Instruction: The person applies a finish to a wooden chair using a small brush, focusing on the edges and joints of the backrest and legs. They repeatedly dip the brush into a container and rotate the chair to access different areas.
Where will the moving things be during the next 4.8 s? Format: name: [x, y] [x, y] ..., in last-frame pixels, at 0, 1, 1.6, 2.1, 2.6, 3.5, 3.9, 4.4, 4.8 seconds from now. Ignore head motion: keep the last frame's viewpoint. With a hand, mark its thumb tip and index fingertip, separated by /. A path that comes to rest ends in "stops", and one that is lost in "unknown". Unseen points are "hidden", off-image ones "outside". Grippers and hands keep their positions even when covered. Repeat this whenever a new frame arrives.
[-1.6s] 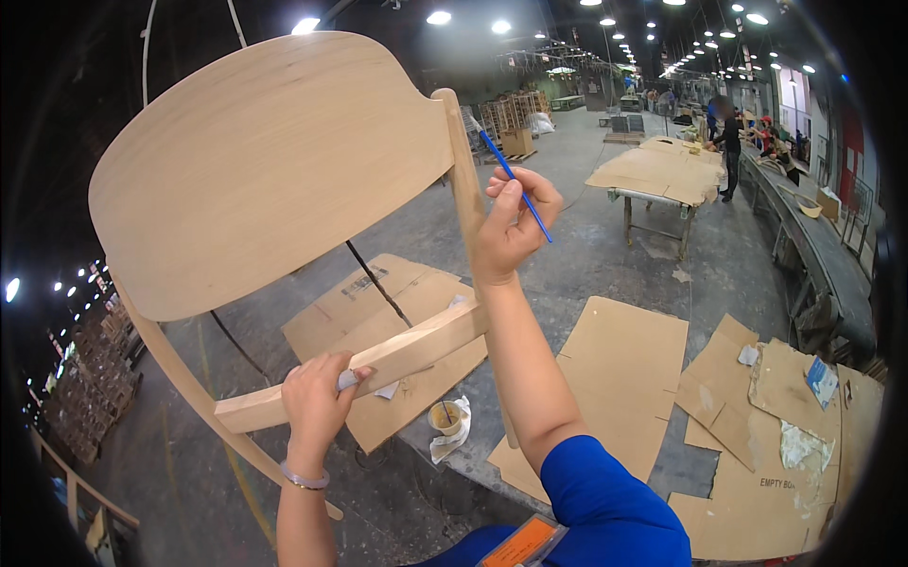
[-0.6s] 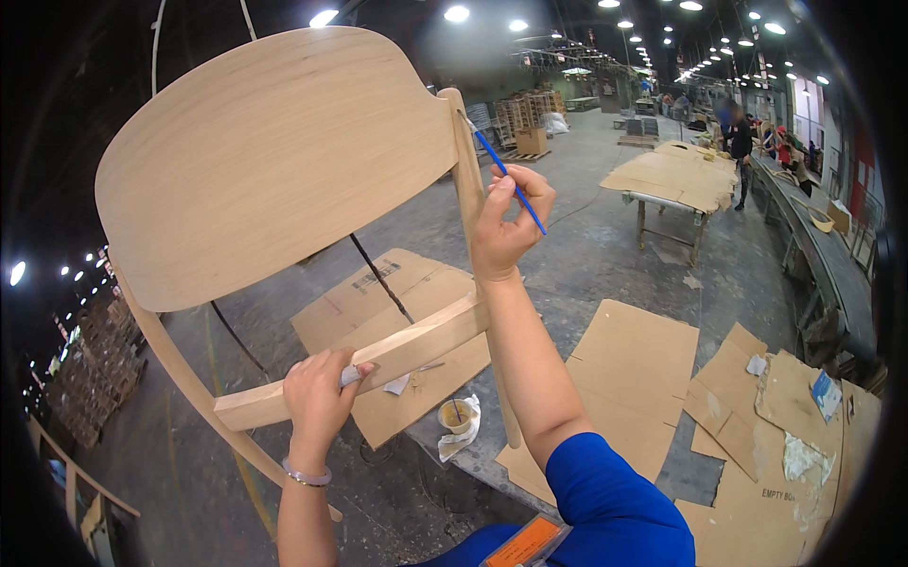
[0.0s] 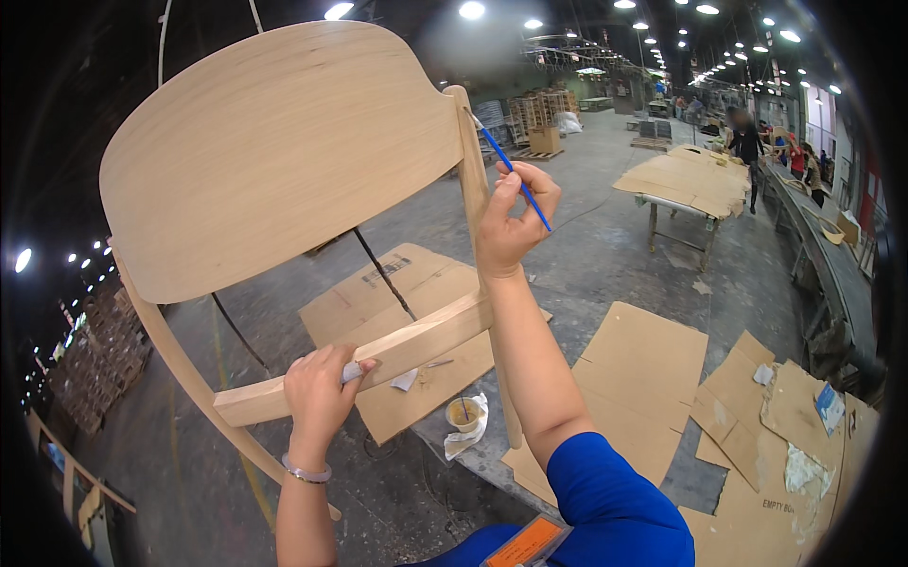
wooden chair back frame: [299, 230] [289, 230] [283, 230] [276, 232] [270, 232] [263, 234] [260, 237] [243, 241] [234, 248]
small blue paintbrush: [508, 167] [489, 165] [475, 165] [463, 164] [452, 164] [431, 165] [439, 184] [496, 397] [483, 422]
small folded gray sandpaper: [352, 371] [343, 368] [336, 369] [329, 368] [322, 367] [313, 361] [309, 358] [286, 347] [276, 346]
left hand: [372, 363]/[349, 357] [362, 359]/[341, 352] [355, 360]/[335, 354] [348, 359]/[329, 354] [340, 356]/[321, 353] [330, 352]/[312, 349] [324, 349]/[307, 346] [297, 337]/[282, 338] [285, 339]/[271, 339]
right hand: [508, 174]/[514, 169] [488, 173]/[493, 168] [474, 171]/[478, 167] unknown

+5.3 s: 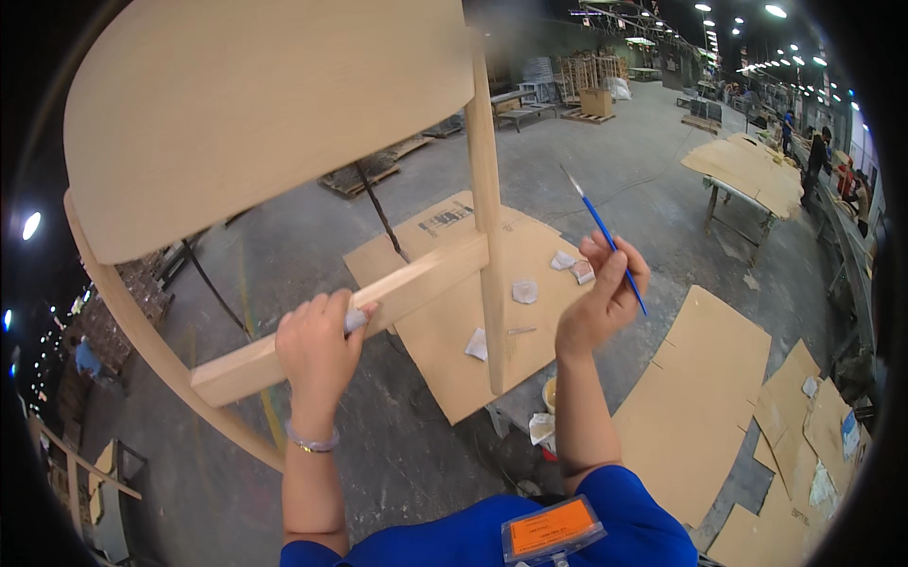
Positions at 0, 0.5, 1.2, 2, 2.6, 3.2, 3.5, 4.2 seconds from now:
wooden chair back frame: [291, 167] [291, 168] [285, 172] [281, 177] [278, 179] [273, 181] stops
small blue paintbrush: [606, 237] [546, 111] [519, 99] [506, 103] [496, 104] [486, 103] [481, 103] [476, 106]
right hand: [619, 257]/[613, 242] [545, 122]/[550, 112] [514, 104]/[520, 98] [503, 109]/[506, 105] [494, 110]/[498, 105] [487, 109]/[489, 101] [478, 109]/[483, 104] [473, 110]/[477, 103]

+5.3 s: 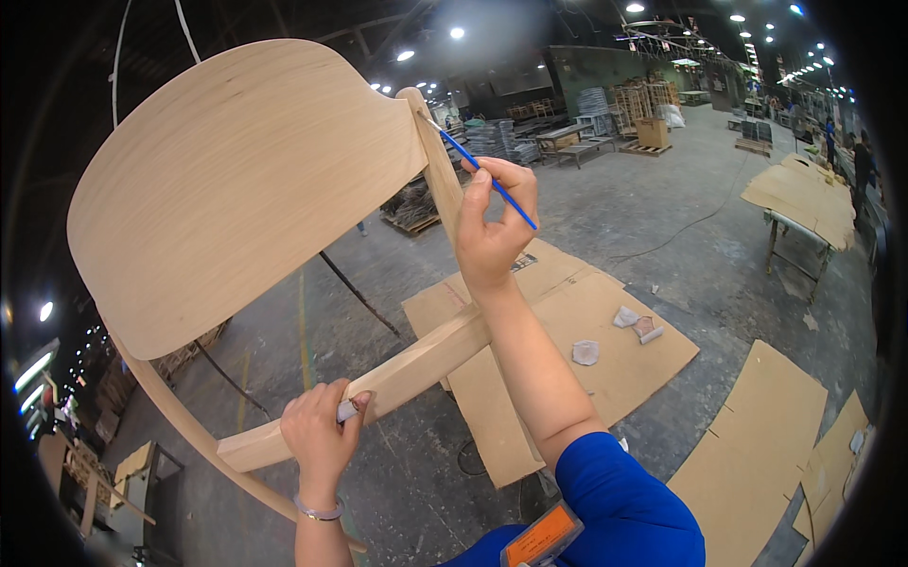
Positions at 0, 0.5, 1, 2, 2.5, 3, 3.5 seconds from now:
small blue paintbrush: [480, 167] [474, 169] [466, 168] [681, 480] hidden hidden hidden
right hand: [477, 173]/[480, 165] [470, 174]/[474, 166] [463, 173]/[466, 165] [678, 481]/[682, 477] unknown

